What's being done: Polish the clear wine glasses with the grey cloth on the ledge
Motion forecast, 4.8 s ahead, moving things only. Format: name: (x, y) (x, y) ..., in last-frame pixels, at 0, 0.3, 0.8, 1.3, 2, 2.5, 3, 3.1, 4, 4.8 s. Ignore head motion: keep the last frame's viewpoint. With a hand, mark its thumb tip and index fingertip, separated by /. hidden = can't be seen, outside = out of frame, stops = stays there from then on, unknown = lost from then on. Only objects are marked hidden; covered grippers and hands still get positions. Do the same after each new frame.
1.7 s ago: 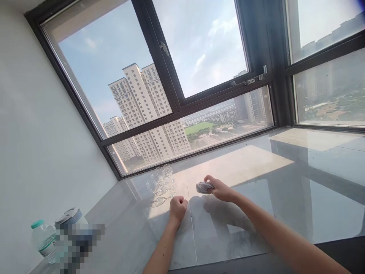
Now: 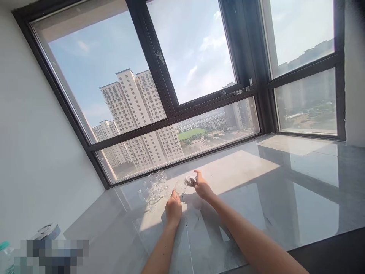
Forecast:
grey cloth: (190, 181) (191, 179) (189, 186) (190, 185) (193, 186) (194, 188) (195, 181) (189, 188) (199, 173) (215, 164)
clear wine glass: (179, 189) (179, 187) (183, 191) (188, 197) (186, 193) (189, 196) (176, 187) (170, 187) (175, 188) (201, 173)
left hand: (176, 196)/(176, 189) (175, 194)/(175, 194) (179, 196)/(180, 200) (187, 203)/(190, 205) (181, 198)/(183, 202) (189, 201)/(188, 209) (179, 192)/(183, 196) (178, 190)/(181, 193) (185, 194)/(183, 195) (209, 176)/(207, 174)
right hand: (195, 184)/(193, 172) (196, 184)/(194, 169) (190, 189)/(189, 176) (191, 188)/(189, 178) (190, 185)/(196, 177) (194, 188)/(196, 180) (195, 180)/(202, 174) (190, 185)/(196, 178) (201, 170)/(204, 169) (213, 165)/(222, 161)

